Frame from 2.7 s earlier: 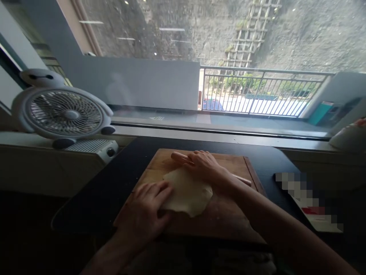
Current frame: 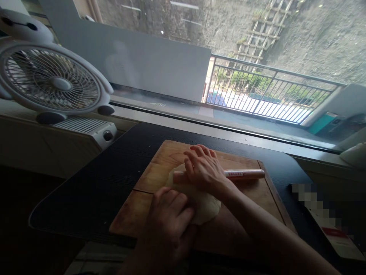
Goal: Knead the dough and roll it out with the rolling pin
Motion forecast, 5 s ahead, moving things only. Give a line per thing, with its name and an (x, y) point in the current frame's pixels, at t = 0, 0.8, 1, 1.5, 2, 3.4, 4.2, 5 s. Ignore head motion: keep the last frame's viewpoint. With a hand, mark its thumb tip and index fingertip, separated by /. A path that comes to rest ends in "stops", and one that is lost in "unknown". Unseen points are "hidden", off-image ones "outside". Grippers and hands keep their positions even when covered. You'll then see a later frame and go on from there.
wooden rolling pin: (218, 176) (220, 180) (215, 165) (217, 174) (220, 172) (237, 175) (247, 182) (233, 178)
flat round of dough: (193, 194) (192, 194) (194, 195) (194, 197) (193, 197) (194, 193) (193, 194) (206, 206)
left hand: (193, 218)/(201, 210) (193, 219)/(200, 212) (194, 218)/(202, 208) (193, 218)/(203, 209) (194, 219)/(202, 210) (193, 218)/(203, 209) (198, 183)/(183, 174) (172, 212)/(192, 189)
right hand: (188, 157)/(185, 154) (188, 162)/(185, 157) (191, 147)/(190, 143) (185, 154)/(187, 154) (190, 151)/(195, 161) (189, 156)/(189, 151) (213, 157)/(215, 164) (203, 158)/(203, 159)

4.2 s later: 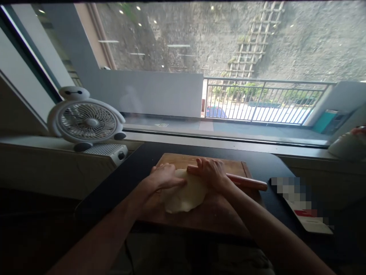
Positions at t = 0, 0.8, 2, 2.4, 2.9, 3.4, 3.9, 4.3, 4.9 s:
wooden rolling pin: (226, 178) (216, 176) (213, 177) (211, 180) (211, 177) (209, 170) (212, 171) (210, 175) (210, 175)
flat round of dough: (184, 191) (192, 197) (192, 198) (191, 201) (192, 199) (192, 196) (194, 187) stops
left hand: (187, 181)/(177, 177) (167, 201)/(181, 185) (170, 201)/(179, 194) (168, 202)/(179, 194) (169, 202)/(180, 194) (174, 194)/(186, 187) (189, 196)/(193, 193) (192, 203)/(196, 190) (192, 204)/(198, 194)
right hand: (198, 161)/(202, 167) (190, 163)/(192, 164) (188, 163)/(188, 165) (186, 164)/(186, 161) (187, 164)/(186, 162) (192, 153)/(194, 157) (197, 158)/(201, 166) (198, 161)/(197, 159) (193, 159)/(194, 157)

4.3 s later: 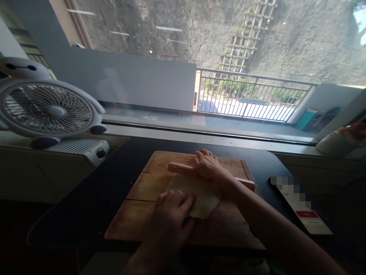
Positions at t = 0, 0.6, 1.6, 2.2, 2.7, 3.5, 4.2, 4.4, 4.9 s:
wooden rolling pin: (211, 176) (211, 176) (205, 180) (207, 169) (218, 167) (210, 174) (209, 172) (208, 182) (209, 175)
flat round of dough: (193, 196) (194, 195) (191, 197) (195, 192) (189, 178) (176, 193) (175, 194) (174, 197) (176, 194)
left hand: (192, 213)/(197, 197) (193, 215)/(200, 202) (192, 215)/(200, 202) (189, 212)/(197, 199) (166, 174)/(169, 167) (178, 208)/(176, 200) stops
right hand: (197, 160)/(196, 158) (191, 159)/(192, 156) (188, 160)/(189, 158) (191, 153)/(193, 153) (197, 153)/(197, 154) (174, 161)/(181, 162) (177, 160)/(179, 160) (176, 162)/(175, 161) (178, 159)/(180, 160)

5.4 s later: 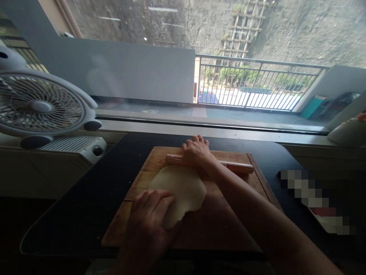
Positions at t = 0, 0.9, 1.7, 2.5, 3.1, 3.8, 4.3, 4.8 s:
wooden rolling pin: (209, 164) (223, 163) (213, 171) (213, 172) (212, 175) (211, 178) (211, 166) (210, 171)
left hand: (182, 213)/(178, 201) (182, 205)/(185, 204) (191, 220)/(195, 206) stops
right hand: (182, 149)/(185, 151) (187, 150)/(192, 157) (185, 156)/(187, 155) (189, 155)/(188, 153) (183, 157)/(183, 157) (176, 162)/(177, 158) (185, 149)/(187, 152) (177, 157)/(178, 158)

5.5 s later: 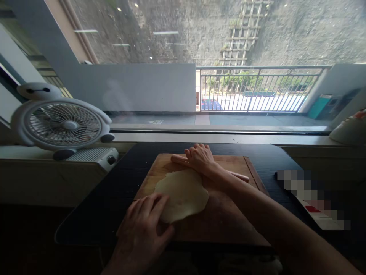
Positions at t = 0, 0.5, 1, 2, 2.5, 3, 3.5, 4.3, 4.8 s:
wooden rolling pin: (210, 169) (218, 169) (199, 170) (219, 168) (218, 168) (219, 174) (220, 168) (242, 167) (213, 175)
flat round of dough: (181, 196) (170, 189) (168, 194) (181, 200) (181, 200) (181, 202) (184, 198) (183, 185) (181, 191)
left hand: (167, 220)/(172, 198) (182, 199)/(184, 198) (177, 211)/(175, 200) (165, 191)/(163, 184) (167, 192)/(164, 186) (168, 192)/(165, 186) (174, 187)/(169, 176) (169, 181)/(171, 176) (171, 206)/(176, 200)
right hand: (187, 151)/(192, 157) (195, 157)/(201, 164) (173, 161)/(177, 163) (181, 153)/(181, 151) (179, 155)/(181, 154) (177, 160)/(176, 157) (181, 153)/(180, 152) (207, 153)/(210, 161) (179, 158)/(183, 167)

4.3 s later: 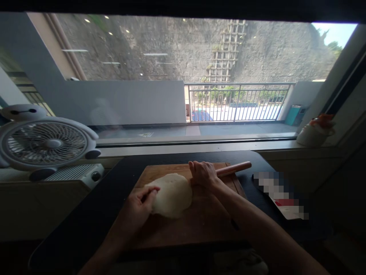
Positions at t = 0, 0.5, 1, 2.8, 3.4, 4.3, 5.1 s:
wooden rolling pin: (222, 173) (197, 183) (195, 182) (189, 175) (192, 178) (193, 179) (194, 177)
flat round of dough: (169, 195) (167, 201) stops
left hand: (155, 192)/(158, 187) (157, 217)/(162, 210) (157, 219)/(163, 209) (156, 217)/(161, 215) (158, 219)/(158, 210) (158, 216)/(161, 210) (157, 216)/(161, 209)
right hand: (191, 163)/(195, 170) (165, 170)/(170, 178) (157, 176)/(163, 180) (159, 169)/(162, 166) (160, 176)/(165, 173) (158, 177)/(163, 175) (157, 171)/(161, 171)

